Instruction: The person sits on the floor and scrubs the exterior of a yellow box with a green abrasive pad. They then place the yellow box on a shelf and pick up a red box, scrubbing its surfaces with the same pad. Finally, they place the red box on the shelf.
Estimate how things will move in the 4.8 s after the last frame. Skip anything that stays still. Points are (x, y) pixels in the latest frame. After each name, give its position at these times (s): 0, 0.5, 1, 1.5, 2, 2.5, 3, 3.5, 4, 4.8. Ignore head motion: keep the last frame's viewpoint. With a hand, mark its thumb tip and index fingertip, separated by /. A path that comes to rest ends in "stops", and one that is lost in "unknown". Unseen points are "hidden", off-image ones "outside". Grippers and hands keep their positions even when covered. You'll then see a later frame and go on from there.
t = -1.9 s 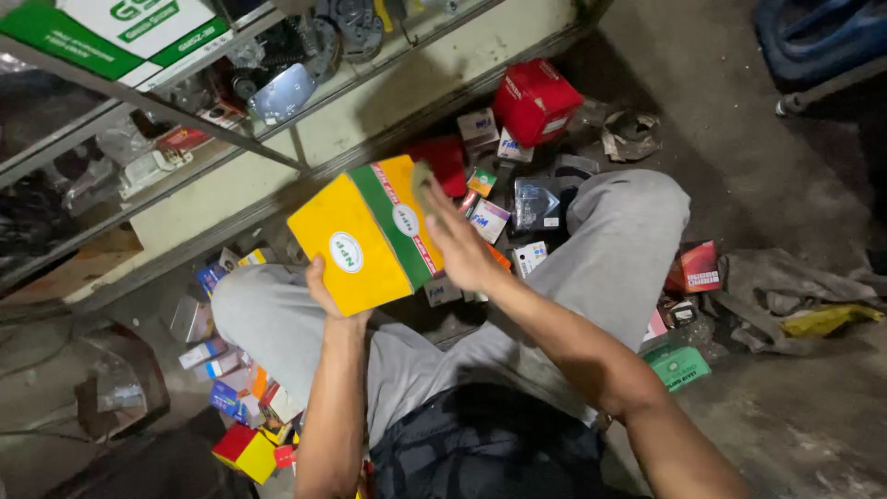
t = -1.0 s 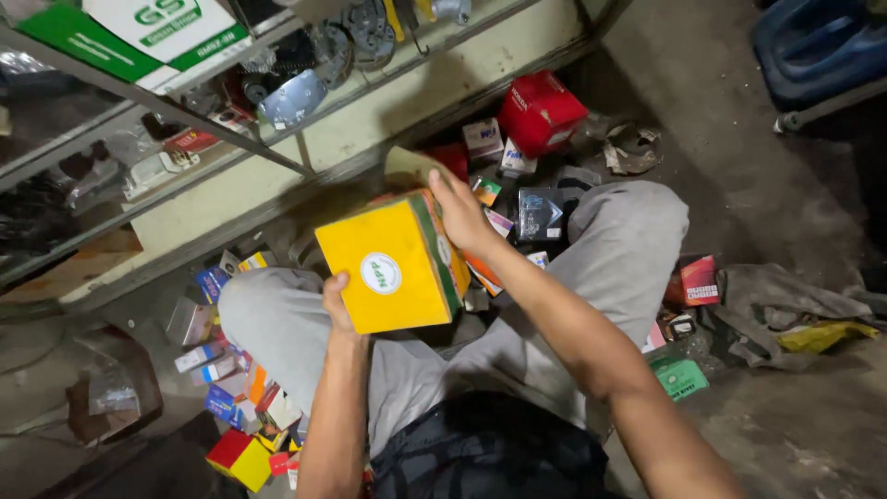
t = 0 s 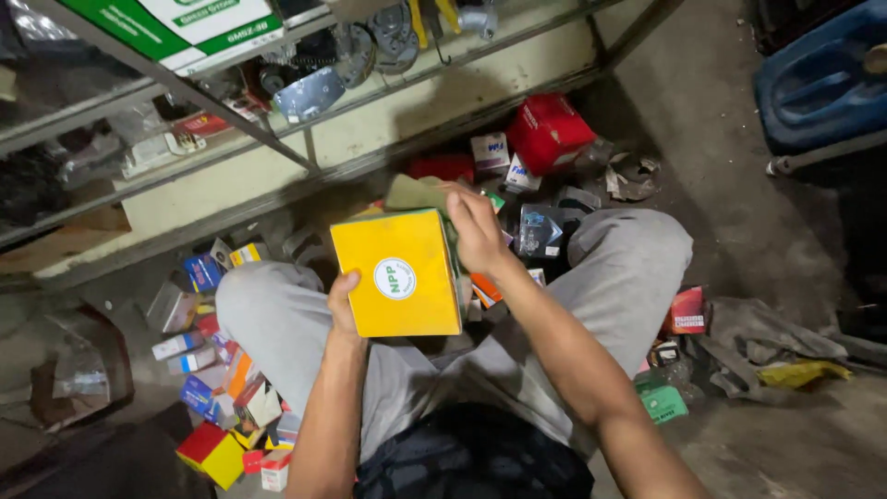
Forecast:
yellow NPP box: (396, 272) (357, 243) (345, 238) (390, 260) (379, 252) (398, 237) (377, 270) (293, 283) (305, 296) (259, 278)
green abrasive pad: (419, 195) (413, 219) (410, 222) (409, 160) (396, 181) (446, 189) (409, 200) (318, 196) (319, 188) (297, 239)
left hand: (353, 274)/(374, 237) (318, 261)/(334, 228) (317, 264)/(328, 227) (350, 274)/(361, 238) (339, 268)/(356, 233) (317, 270)/(342, 234) (295, 294)/(308, 256) (259, 329)/(242, 308) (324, 372)/(309, 247) (287, 340)/(196, 236)
right hand: (451, 192)/(431, 191) (439, 253)/(414, 226) (433, 253)/(417, 221) (437, 177)/(413, 155) (424, 193)/(403, 164) (458, 208)/(452, 197) (433, 206)/(414, 209) (338, 178)/(321, 195) (347, 178)/(320, 183) (318, 268)/(312, 278)

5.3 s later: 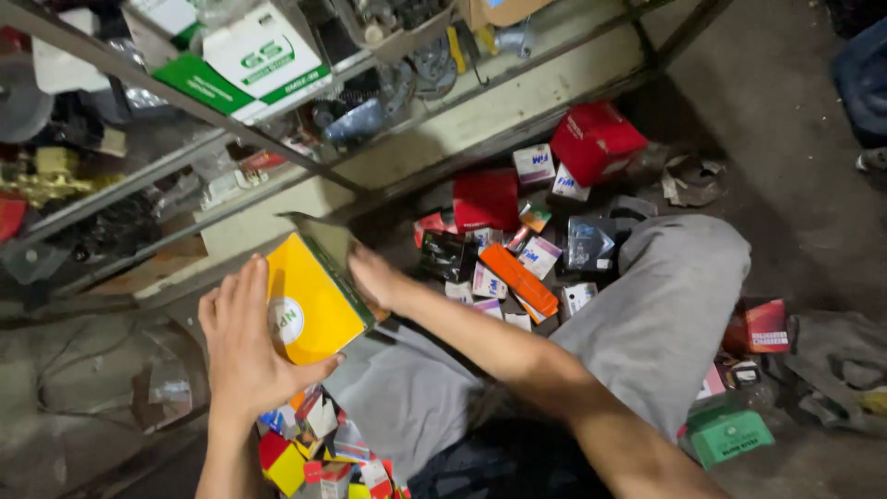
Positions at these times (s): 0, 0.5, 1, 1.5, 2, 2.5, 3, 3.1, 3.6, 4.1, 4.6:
yellow NPP box: (310, 299) (304, 301) (284, 311) (276, 311) (284, 316) (304, 316) (293, 312) (290, 313) (294, 321) (280, 291) (263, 309)
green abrasive pad: (330, 245) (329, 238) (356, 327) (321, 283) (331, 317) (298, 244) (360, 297) (352, 314) (272, 256) (333, 260) (296, 259)
left hand: (333, 361)/(259, 265) (324, 365)/(246, 267) (320, 371)/(238, 276) (314, 369)/(222, 278) (327, 370)/(239, 276) (337, 370)/(260, 274) (326, 372)/(241, 278) (325, 370)/(239, 277) (330, 364)/(248, 275) (322, 336)/(222, 265) (303, 340)/(209, 268)
right hand: (344, 253)/(325, 243) (351, 265)/(339, 269) (345, 312)/(334, 273) (332, 298)/(317, 265) (342, 317)/(328, 270) (310, 229)/(285, 234) (367, 313)/(356, 283) (364, 335)/(354, 294) (279, 241)/(257, 237) (347, 273)/(328, 258) (317, 245)/(290, 243)

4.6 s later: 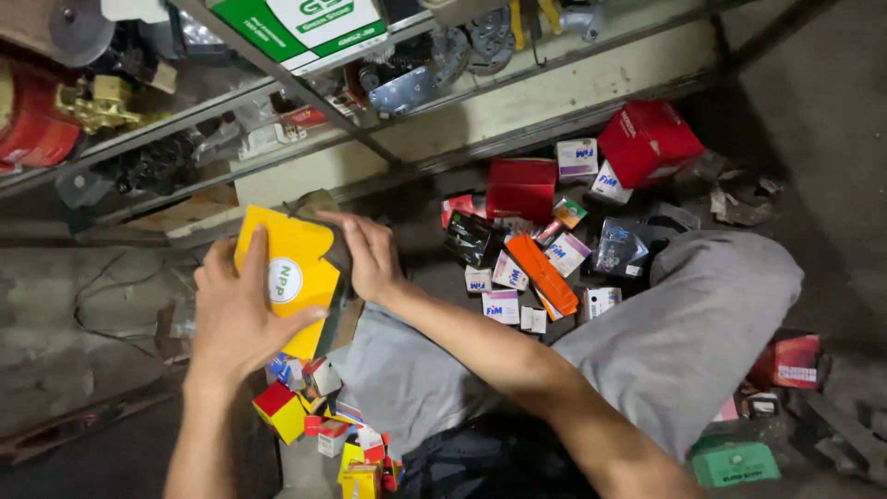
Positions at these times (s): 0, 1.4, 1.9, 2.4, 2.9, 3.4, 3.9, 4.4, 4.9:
yellow NPP box: (290, 276) (288, 295) (271, 298) (287, 314) (283, 321) (295, 318) (296, 312) (296, 318) (288, 311)
green abrasive pad: (327, 230) (310, 228) (312, 278) (331, 236) (281, 248) (271, 233) (298, 220) (320, 232) (348, 302)
left hand: (325, 312)/(242, 228) (274, 271)/(239, 238) (255, 277)/(221, 254) (254, 288)/(230, 272) (253, 285)/(225, 270) (256, 291)/(228, 280) (253, 293)/(229, 282) (256, 300)/(226, 289) (258, 287)/(233, 280)
right hand: (350, 219)/(323, 213) (315, 256)/(306, 207) (339, 304)/(314, 257) (339, 252)/(332, 234) (311, 278)/(279, 234) (281, 226)/(281, 211) (299, 215)/(287, 220) (333, 238)/(328, 232) (372, 341)/(365, 331)

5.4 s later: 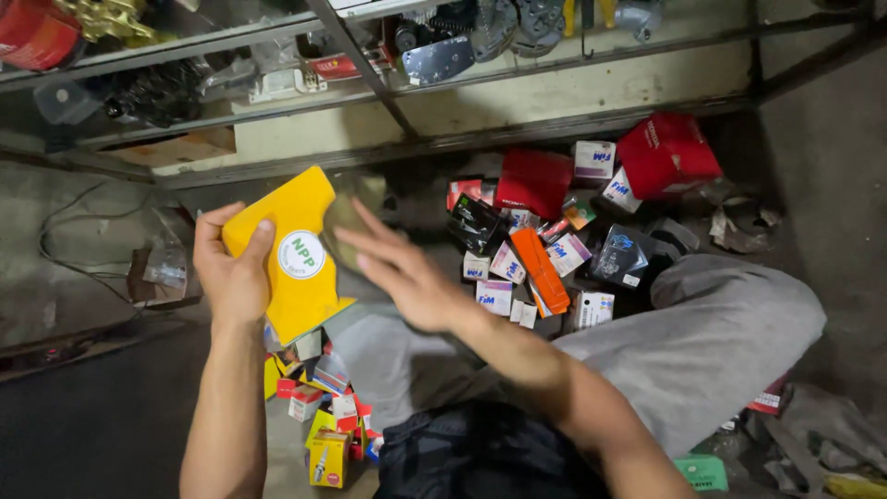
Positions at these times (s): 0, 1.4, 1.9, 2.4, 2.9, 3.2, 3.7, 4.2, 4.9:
yellow NPP box: (291, 255) (298, 269) (324, 248) (322, 244) (316, 253) (310, 245) (312, 249) (338, 259) (317, 253)
green abrasive pad: (352, 229) (344, 226) (374, 170) (390, 238) (356, 185) (373, 205) (354, 166) (345, 159) (384, 228)
left hand: (268, 223)/(244, 211) (249, 241)/(226, 231) (272, 263)/(247, 263) (304, 224)/(282, 189) (306, 223)/(274, 191) (297, 221)/(270, 194) (299, 221)/(273, 195) (315, 237)/(289, 207) (299, 231)/(274, 209)
right hand: (364, 261)/(341, 230) (361, 238)/(353, 215) (401, 173)/(380, 180) (411, 242)/(390, 226) (368, 229)/(346, 181) (388, 255)/(359, 212) (365, 216)/(341, 171) (373, 175)/(353, 147) (396, 278)/(362, 249)

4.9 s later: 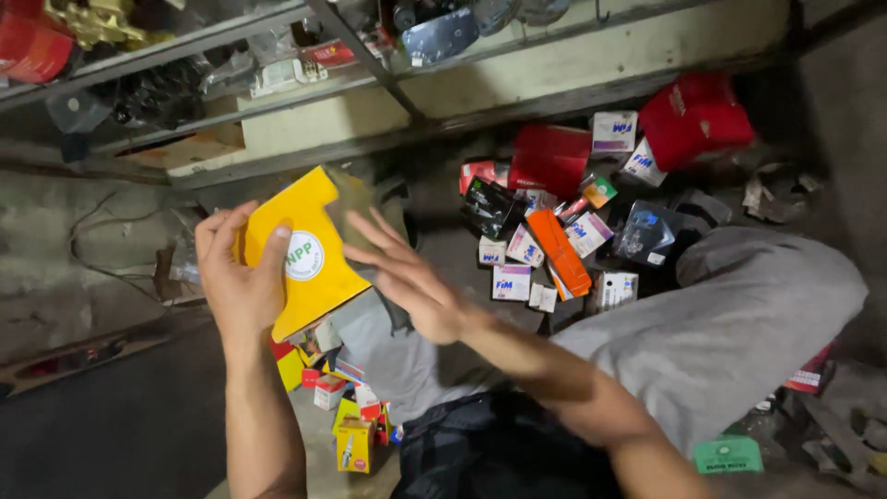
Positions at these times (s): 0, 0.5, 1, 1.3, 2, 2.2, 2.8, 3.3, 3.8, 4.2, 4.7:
yellow NPP box: (305, 254) (313, 248) (275, 245) (290, 273) (301, 252) (306, 255) (298, 269) (293, 265) (311, 278) (316, 276) (421, 204)
green abrasive pad: (366, 226) (310, 154) (334, 210) (300, 180) (338, 166) (354, 188) (335, 193) (378, 263) (351, 206) (365, 217) (375, 225)
left hand: (284, 232)/(256, 211) (276, 233)/(248, 216) (232, 238)/(206, 229) (264, 257)/(235, 222) (271, 252)/(229, 201) (272, 253)/(228, 208) (267, 269)/(224, 225) (268, 275)/(217, 239) (277, 279)/(228, 243) (241, 267)/(269, 223) (329, 185)/(369, 141)
right hand: (381, 279)/(345, 249) (335, 164)/(308, 144) (359, 222)/(328, 197) (352, 195)/(317, 183) (351, 202)/(337, 145) (366, 205)/(349, 166) (351, 209)/(329, 164) (372, 301)/(377, 249) (373, 227)/(364, 196) (366, 278)/(371, 208) (508, 200)/(468, 181)

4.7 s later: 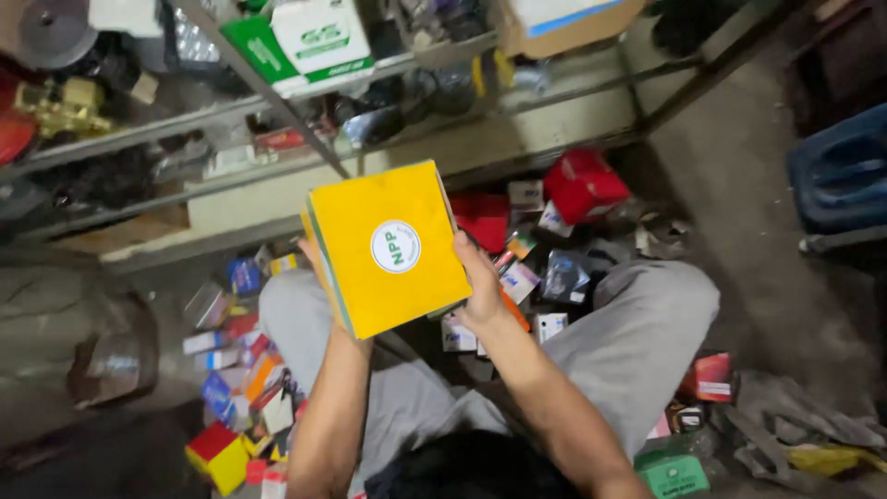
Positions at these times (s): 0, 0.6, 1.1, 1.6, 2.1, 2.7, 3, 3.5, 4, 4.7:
yellow NPP box: (387, 249) (398, 238) (398, 236) (419, 249) (422, 264) (396, 250) (392, 244) (407, 258) (389, 241) (383, 241)
green abrasive pad: (351, 265) (374, 267) (371, 258) (416, 190) (440, 193) (427, 220) (393, 229) (402, 181) (383, 269) (404, 245)
left hand: (300, 240)/(336, 202) (319, 246)/(356, 206) (324, 246)/(366, 206) (359, 245)/(400, 215) (360, 254)/(393, 221) (343, 250)/(385, 215) (338, 252)/(376, 216) (351, 255)/(386, 222) (337, 252)/(367, 215) (339, 254)/(364, 216)
right hand: (462, 237)/(427, 227) (390, 339)/(346, 285) (375, 305)/(354, 246) (417, 177)/(422, 165) (440, 178)/(438, 180) (442, 257)/(430, 210) (422, 257)/(403, 210) (419, 207)/(412, 164) (404, 299)/(387, 256) (421, 265)/(413, 226)

